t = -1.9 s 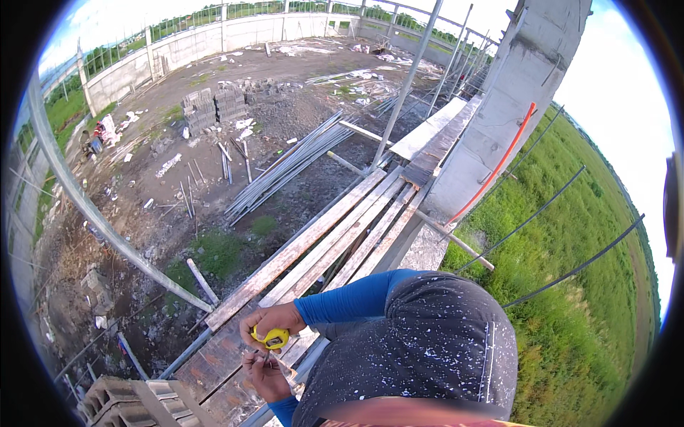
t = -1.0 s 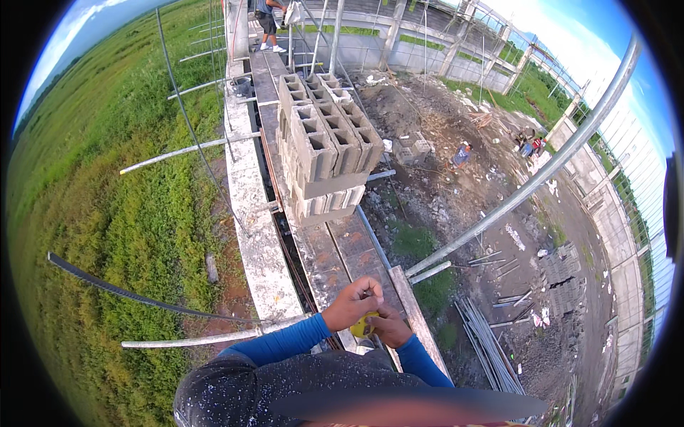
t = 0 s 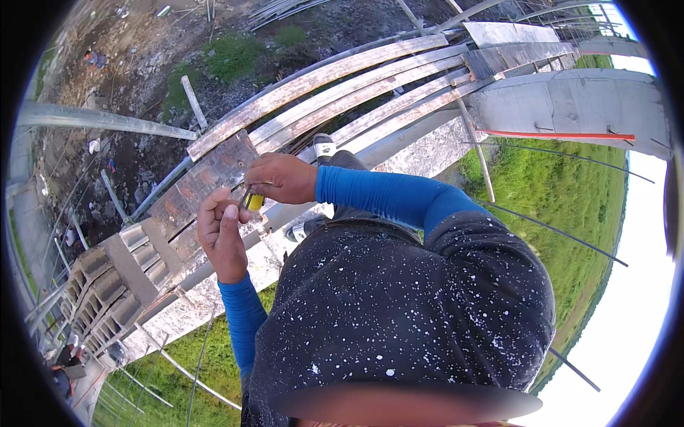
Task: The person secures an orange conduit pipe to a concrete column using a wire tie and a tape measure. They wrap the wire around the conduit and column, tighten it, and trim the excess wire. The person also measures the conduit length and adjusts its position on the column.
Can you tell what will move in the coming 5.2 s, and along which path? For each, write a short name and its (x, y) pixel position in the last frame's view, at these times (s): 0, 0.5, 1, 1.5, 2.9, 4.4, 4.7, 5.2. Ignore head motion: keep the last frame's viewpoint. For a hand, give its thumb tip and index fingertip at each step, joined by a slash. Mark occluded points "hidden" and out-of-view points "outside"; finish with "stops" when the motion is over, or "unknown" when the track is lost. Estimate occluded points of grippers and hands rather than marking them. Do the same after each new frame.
yellow tape measure: (255, 201) (378, 66) (452, 44) (493, 19) (575, 58) (575, 53) (590, 50) (608, 68)
small bent dark metal rod: (246, 197) (378, 39) (459, 10) (507, 9) hidden (584, 53) (600, 47) (620, 67)
left hand: (234, 206)/(227, 189) (381, 26)/(379, 23) outside outside (585, 55)/(582, 56) (583, 51)/(580, 51) (600, 49)/(598, 50) (619, 65)/(619, 67)
right hand: (255, 192)/(254, 187) (379, 52)/(378, 57) (457, 25)/(454, 31) (510, 19)/(498, 20) (584, 59)/(582, 63) (577, 73)/(581, 77) (582, 76)/(583, 80) (635, 75)/(636, 77)

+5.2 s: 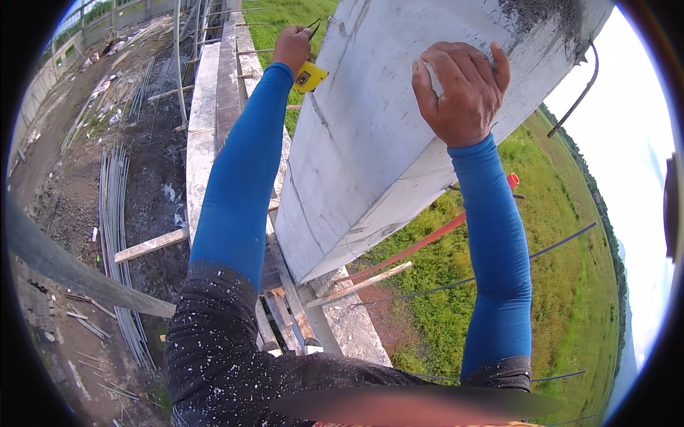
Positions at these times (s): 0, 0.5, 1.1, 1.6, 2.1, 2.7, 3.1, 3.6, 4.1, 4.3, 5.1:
yellow tape measure: (310, 77) (315, 64) (308, 71) (302, 196) (324, 249) (339, 229) (350, 235) (441, 191) (451, 109) (438, 122) (421, 108)
thin tie wire: hidden hidden hidden hidden (346, 235) (356, 192) (375, 181) (490, 147) (514, 117) (513, 117) (481, 170)
small bent dark metal rod: (313, 28) (324, 20) (313, 24) (320, 144) (330, 211) (364, 188) (383, 188) (502, 150) (509, 77) (493, 82) (475, 61)
left hand: (309, 30)/(310, 32) (319, 20)/(327, 20) (312, 25)/(314, 32) (317, 144)/(321, 153) (329, 208)/(325, 210) (369, 195)/(364, 179) (390, 194)/(392, 172) (504, 161)/(524, 124) (515, 87)/(527, 61) (498, 86)/(506, 62) (481, 69)/(472, 61)
right hand: (421, 58)/(427, 60) (431, 67)/(437, 73) (431, 70)/(437, 78) (434, 58)/(441, 61) (418, 73)/(429, 77) (352, 226)/(358, 218) (363, 211)/(364, 207) (466, 162)/(451, 162) (485, 96)/(467, 101) (482, 94)/(469, 90) (565, 60)/(560, 52)

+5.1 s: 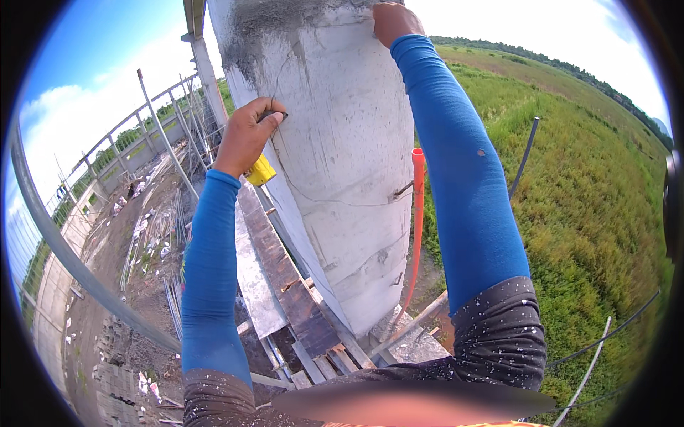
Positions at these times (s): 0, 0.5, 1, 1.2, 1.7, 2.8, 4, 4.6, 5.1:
yellow tape measure: (260, 170) (256, 164) (262, 224) (255, 243) (277, 253) (310, 357) (297, 352) (336, 366) (372, 376)
thin tie wire: (291, 184) (284, 182) (307, 240) (306, 236) (318, 257) (331, 271) stops
small bent dark metal rod: (275, 113) (262, 142) (250, 173) (237, 197) (270, 214) hidden hidden hidden hidden
left hand: (279, 115)/(279, 113) (276, 113)/(273, 103) (258, 176)/(253, 171) (243, 195)/(240, 199) (261, 208)/(268, 223) (299, 322)/(299, 336) (298, 325)/(297, 334) (341, 351)/(344, 358) (284, 238)/(265, 218)
right hand: (381, 16)/(375, 14) (353, 201)/(343, 203) (398, 324)/(390, 324) (404, 320)/(397, 321) (408, 309)/(402, 309) (357, 330)/(354, 332) (347, 334)/(345, 325) (345, 346)/(346, 351) (380, 384)/(383, 385)

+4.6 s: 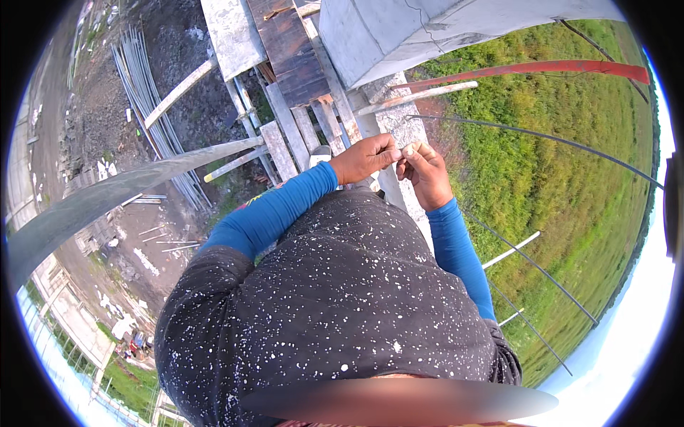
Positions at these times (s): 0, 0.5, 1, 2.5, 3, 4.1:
yellow tape measure: (374, 165) (408, 186) (400, 275) (437, 273) hidden (464, 227)
left hand: (400, 155)/(392, 160) outside unknown
right hand: (409, 150)/(406, 156) (416, 201)/(415, 201) (405, 276)/(403, 277) (436, 271)/(431, 273) (480, 274)/(478, 264) (338, 280)/(329, 273)

